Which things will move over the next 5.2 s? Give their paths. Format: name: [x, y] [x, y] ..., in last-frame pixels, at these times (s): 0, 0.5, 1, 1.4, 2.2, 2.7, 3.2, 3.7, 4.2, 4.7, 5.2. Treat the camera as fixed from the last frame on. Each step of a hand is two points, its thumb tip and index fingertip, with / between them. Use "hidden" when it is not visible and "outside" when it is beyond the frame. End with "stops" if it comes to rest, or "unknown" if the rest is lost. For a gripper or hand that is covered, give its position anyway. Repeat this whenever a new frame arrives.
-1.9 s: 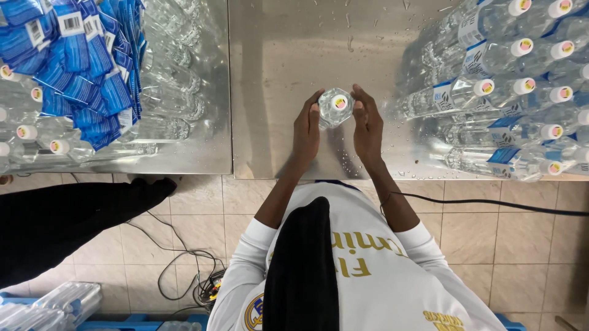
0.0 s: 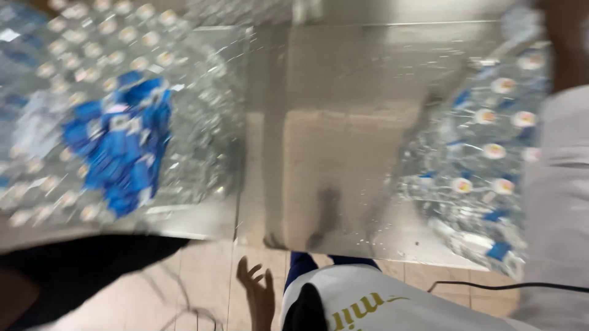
clear water bottle with white cap: hidden hidden hidden hidden hidden [177, 38] [236, 140] [276, 206] [232, 243] stops
blue and white label sleeve: hidden hidden [122, 134] [122, 134] [122, 134] [122, 134] [66, 148] [143, 168] [268, 206] [269, 221] [289, 220]
left hand: [268, 271]/[245, 259] [219, 259]/[195, 250] [159, 259]/[101, 279] outside [102, 322]/[134, 299] [111, 167]/[100, 146] [42, 168]/[39, 159] [114, 192]/[104, 193] [243, 215]/[243, 209] [269, 220]/[275, 200] [276, 195]/[282, 224]

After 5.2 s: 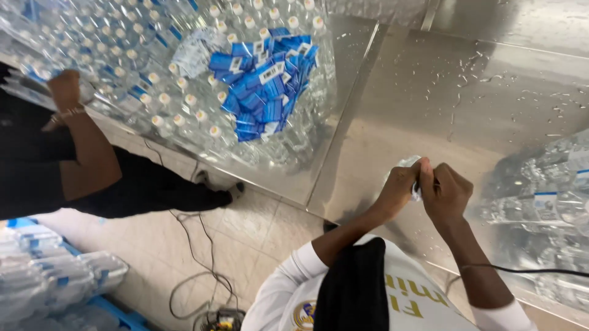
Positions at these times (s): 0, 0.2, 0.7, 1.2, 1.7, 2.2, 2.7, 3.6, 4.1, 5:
clear water bottle with white cap: [409, 167] [409, 167] [409, 167] [409, 167] [409, 167] [409, 167] [409, 167] [420, 165] [418, 165] [406, 170]
blue and white label sleeve: [416, 189] [403, 196] [410, 192] [421, 195] [414, 197] [418, 171] [409, 172] [410, 177] [406, 181] [395, 180]
left hand: [420, 160]/[415, 188] [404, 153]/[404, 181] [409, 192]/[410, 175] [408, 204]/[416, 180] [402, 188]/[409, 175] [399, 161]/[408, 146] [413, 172]/[415, 160] [399, 167]/[406, 158] [394, 175]/[398, 160] [390, 179]/[390, 176]
right hand: [426, 164]/[432, 188] [402, 196]/[415, 178] [416, 194]/[422, 190] [430, 194]/[432, 194] [425, 210]/[429, 211] [420, 193]/[417, 193] [408, 194]/[405, 190] [427, 178]/[432, 160] [428, 185]/[429, 169] [399, 180]/[411, 165]

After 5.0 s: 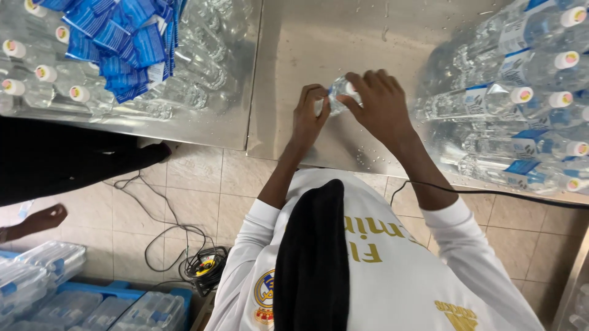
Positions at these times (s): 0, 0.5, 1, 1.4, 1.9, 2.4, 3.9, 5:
clear water bottle with white cap: [339, 97] [448, 4] hidden hidden hidden hidden hidden hidden
blue and white label sleeve: [333, 97] [422, 13] hidden hidden hidden hidden hidden hidden
clear water bottle with white cap: hidden hidden hidden hidden outside outside [333, 97] [333, 97]
blue and white label sleeve: outside outside outside outside outside outside [326, 70] [323, 125]
left hand: [328, 98]/[327, 94] [316, 109]/[313, 97] [295, 142]/[283, 132] [236, 136]/[229, 128] [161, 147]/[154, 138] [84, 90]/[76, 75] [305, 77]/[293, 65] [319, 67]/[311, 100]
right hand: [337, 99]/[347, 78] outside unknown

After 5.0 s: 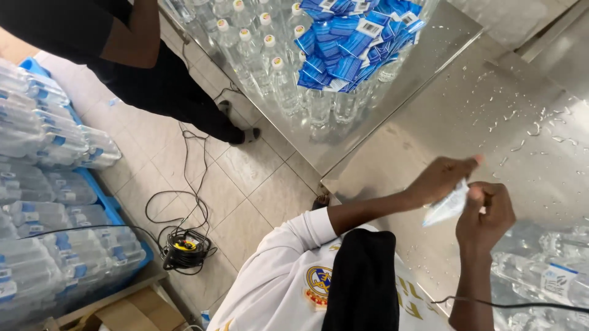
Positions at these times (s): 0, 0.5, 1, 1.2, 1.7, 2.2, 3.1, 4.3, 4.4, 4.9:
blue and white label sleeve: [447, 205] [450, 206] [467, 205] [462, 205] [470, 215] [478, 188] [469, 191] [456, 193] stops
left hand: [482, 164]/[451, 181] [483, 178]/[461, 184] [466, 208]/[482, 188] [458, 209]/[474, 181] [455, 203]/[478, 190] [456, 173]/[469, 166] [459, 187]/[466, 176] [445, 183]/[457, 170] stops
right hand: [483, 192]/[476, 192] [468, 205]/[475, 191] [465, 208]/[482, 207] [466, 213]/[473, 213] [488, 225]/[488, 232] [459, 208]/[464, 210] [448, 208]/[452, 208] [471, 206]/[481, 188] stops

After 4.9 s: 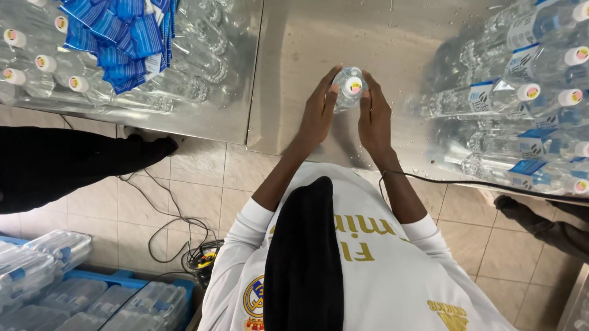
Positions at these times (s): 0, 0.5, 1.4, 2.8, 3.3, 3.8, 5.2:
clear water bottle with white cap: [349, 88] [349, 88] [348, 85] [378, 69] hidden hidden hidden
blue and white label sleeve: [348, 92] [346, 93] [346, 86] [368, 69] hidden hidden hidden
left hand: [334, 88]/[337, 66] [333, 93]/[339, 69] [331, 90]/[335, 72] [330, 95]/[321, 74] [307, 128]/[293, 112] [249, 129]/[257, 121] [134, 60]/[99, 27]
right hand: [366, 92]/[365, 72] [356, 102]/[367, 77] [343, 106]/[366, 76] [378, 67]/[391, 54] unknown

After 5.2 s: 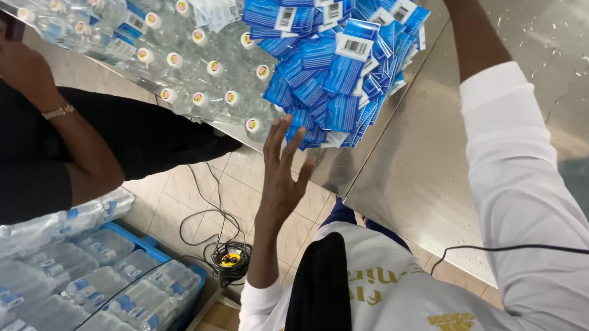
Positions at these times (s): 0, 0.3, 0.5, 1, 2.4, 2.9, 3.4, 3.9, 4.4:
clear water bottle with white cap: hidden [442, 2] [471, 77] [488, 196] [496, 234] [497, 234] [496, 233] [485, 221] [476, 227]
left hand: [315, 156]/[305, 128] [324, 156]/[325, 131] [357, 177]/[362, 153] [465, 220]/[477, 209] [516, 235]/[521, 228] [508, 238]/[518, 235] [498, 245]/[508, 242] [453, 231]/[467, 224] [318, 132]/[329, 113]

